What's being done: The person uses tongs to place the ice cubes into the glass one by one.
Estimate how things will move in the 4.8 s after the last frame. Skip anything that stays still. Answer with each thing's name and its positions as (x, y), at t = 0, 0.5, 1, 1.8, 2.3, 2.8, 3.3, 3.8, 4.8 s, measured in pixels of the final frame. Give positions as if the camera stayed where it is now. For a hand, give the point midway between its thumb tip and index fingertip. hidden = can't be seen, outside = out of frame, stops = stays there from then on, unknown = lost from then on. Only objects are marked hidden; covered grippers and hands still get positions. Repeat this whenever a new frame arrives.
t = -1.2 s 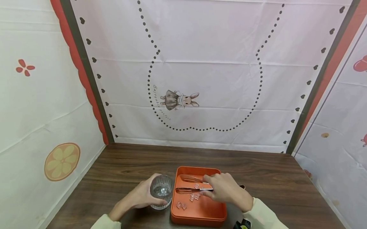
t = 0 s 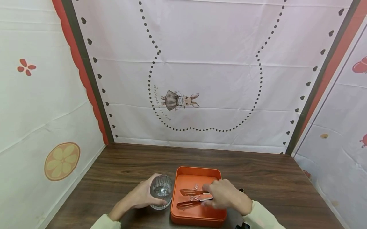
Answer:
metal tongs: (201, 196) (202, 196) (201, 192) (201, 192) (203, 188) (205, 184) (206, 181) stops
clear ice cube: (184, 206) (184, 204) (184, 197) (184, 194) (184, 187) (185, 182) (186, 177) stops
right hand: (196, 198) (197, 197) (196, 193) (196, 194) (197, 191) (199, 186) stops

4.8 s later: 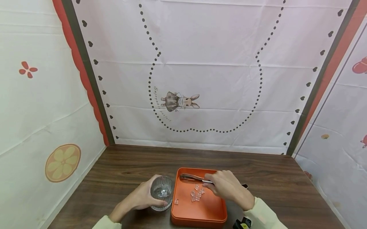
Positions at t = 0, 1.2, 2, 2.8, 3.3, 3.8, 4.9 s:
metal tongs: (205, 181) (193, 181) (188, 183) (187, 184) (192, 182) (200, 183) (198, 197)
clear ice cube: (184, 177) (171, 178) (166, 180) hidden hidden hidden hidden
right hand: (200, 184) (188, 185) (184, 186) (181, 187) (186, 185) (192, 184) (193, 197)

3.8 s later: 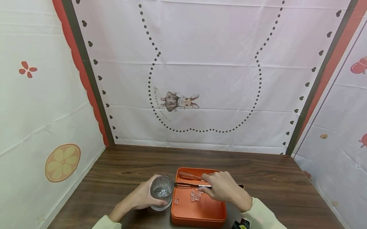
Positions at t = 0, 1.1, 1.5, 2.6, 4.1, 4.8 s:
metal tongs: (200, 183) (198, 196) (197, 197) (198, 194) (205, 185) (205, 183)
clear ice cube: (176, 201) (176, 201) (176, 201) (176, 197) (181, 184) (181, 181)
right hand: (192, 184) (192, 197) (190, 197) (192, 196) (199, 188) (199, 186)

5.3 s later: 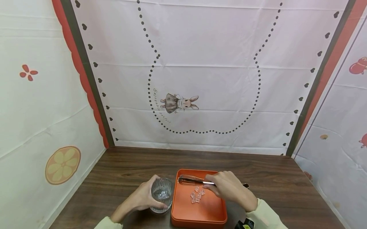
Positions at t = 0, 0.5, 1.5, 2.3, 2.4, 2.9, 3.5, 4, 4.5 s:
metal tongs: (205, 183) (201, 180) (194, 176) (190, 178) (190, 178) (187, 179) (192, 177) (208, 176) (212, 178)
clear ice cube: (179, 180) (175, 178) (168, 174) (163, 176) (163, 176) (161, 178) hidden hidden hidden
right hand: (200, 185) (197, 184) (190, 180) (185, 181) (184, 181) (181, 182) (184, 180) (199, 177) (204, 180)

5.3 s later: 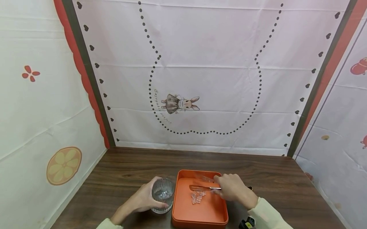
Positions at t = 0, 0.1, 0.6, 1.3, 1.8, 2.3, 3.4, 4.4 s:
metal tongs: (213, 186) (213, 186) (214, 186) (213, 187) (212, 185) (212, 183) (210, 180) (207, 179)
clear ice cube: (197, 189) (197, 189) (198, 188) (197, 187) (194, 183) (193, 180) (191, 177) (186, 175)
right hand: (206, 187) (206, 188) (206, 188) (206, 190) (204, 188) (203, 186) (201, 182) (199, 181)

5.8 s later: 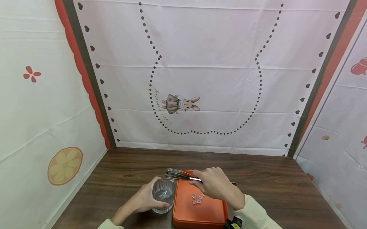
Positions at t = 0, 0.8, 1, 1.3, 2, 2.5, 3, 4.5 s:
metal tongs: (192, 177) (187, 180) (189, 179) (194, 179) (213, 180) (220, 184) (222, 188) (221, 190)
right hand: (185, 180) (181, 183) (183, 182) (187, 181) (203, 182) (211, 186) (214, 190) (214, 192)

